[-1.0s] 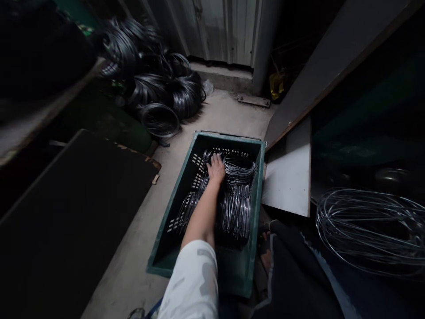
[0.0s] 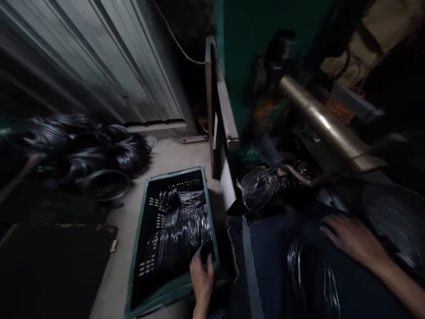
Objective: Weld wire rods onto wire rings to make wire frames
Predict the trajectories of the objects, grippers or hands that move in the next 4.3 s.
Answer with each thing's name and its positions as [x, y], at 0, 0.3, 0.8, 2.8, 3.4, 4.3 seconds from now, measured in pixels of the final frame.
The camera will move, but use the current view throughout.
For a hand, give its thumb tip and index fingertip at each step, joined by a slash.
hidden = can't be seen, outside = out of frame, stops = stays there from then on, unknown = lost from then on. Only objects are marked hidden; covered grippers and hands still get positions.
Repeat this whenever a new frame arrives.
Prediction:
left hand: [208, 261]/[204, 243] [238, 216]/[235, 204] [253, 198]/[248, 190] [266, 201]/[261, 199] [249, 198]/[244, 192] [242, 175]/[238, 164]
right hand: [325, 232]/[323, 224] [318, 226]/[315, 219] [295, 213]/[295, 205] [282, 188]/[283, 178] [271, 189]/[272, 182] [263, 196]/[262, 191]

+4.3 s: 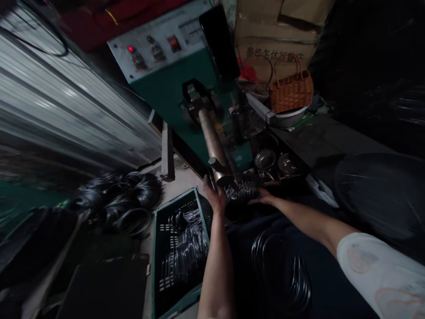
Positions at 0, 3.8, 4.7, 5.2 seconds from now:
bundle of welded wire frames: [240, 190] hidden [187, 206] [189, 211]
left hand: [217, 185]/[212, 177] [196, 285]/[200, 279] [206, 273]/[208, 271] [206, 274]/[208, 273]

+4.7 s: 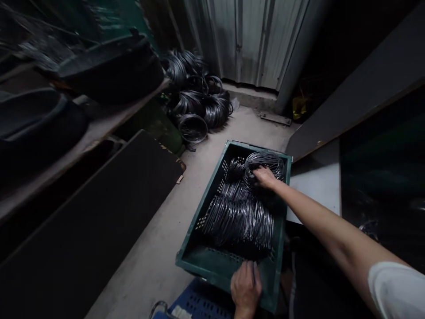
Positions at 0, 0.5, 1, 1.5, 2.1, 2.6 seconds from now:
bundle of welded wire frames: [264, 167] [261, 175] stops
left hand: [252, 265]/[253, 264] [252, 266]/[252, 265] [251, 266]/[253, 266] [252, 266]/[253, 266] [253, 265]/[254, 268] [250, 256]/[248, 259]
right hand: [254, 181]/[254, 175] [256, 177]/[258, 170] [254, 177]/[254, 160] [258, 180]/[247, 170] [265, 184]/[258, 164] unknown

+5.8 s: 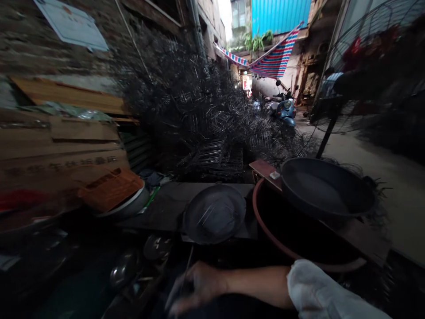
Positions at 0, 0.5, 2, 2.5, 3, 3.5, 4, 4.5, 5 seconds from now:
bunch of straight wire rods: [184, 276] outside outside outside outside outside outside outside outside
right hand: [176, 304]/[177, 293] outside outside outside outside outside outside outside outside

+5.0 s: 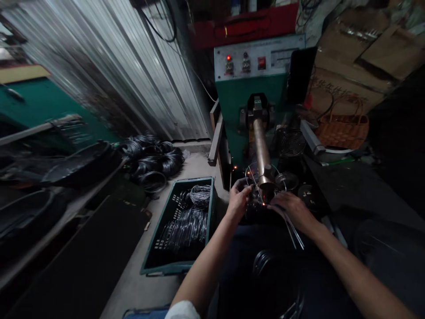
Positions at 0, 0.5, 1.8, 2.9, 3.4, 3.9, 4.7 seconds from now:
bunch of straight wire rods: [290, 224] [315, 228] [310, 289] [290, 175] [305, 197] [323, 232] [317, 243]
oval wire ring: [265, 183] [265, 239] [261, 238] [249, 184] [240, 188] [212, 200] hidden
left hand: [254, 185]/[249, 179] [252, 223]/[253, 230] [253, 221]/[252, 229] [241, 174]/[240, 179] [234, 177]/[234, 182] [230, 205]/[225, 202] [256, 303]/[259, 285]
right hand: [271, 205]/[271, 207] [307, 253]/[306, 242] [286, 266]/[272, 253] [266, 182]/[268, 189] [280, 198]/[276, 195] [319, 242]/[313, 235] [318, 251]/[319, 255]

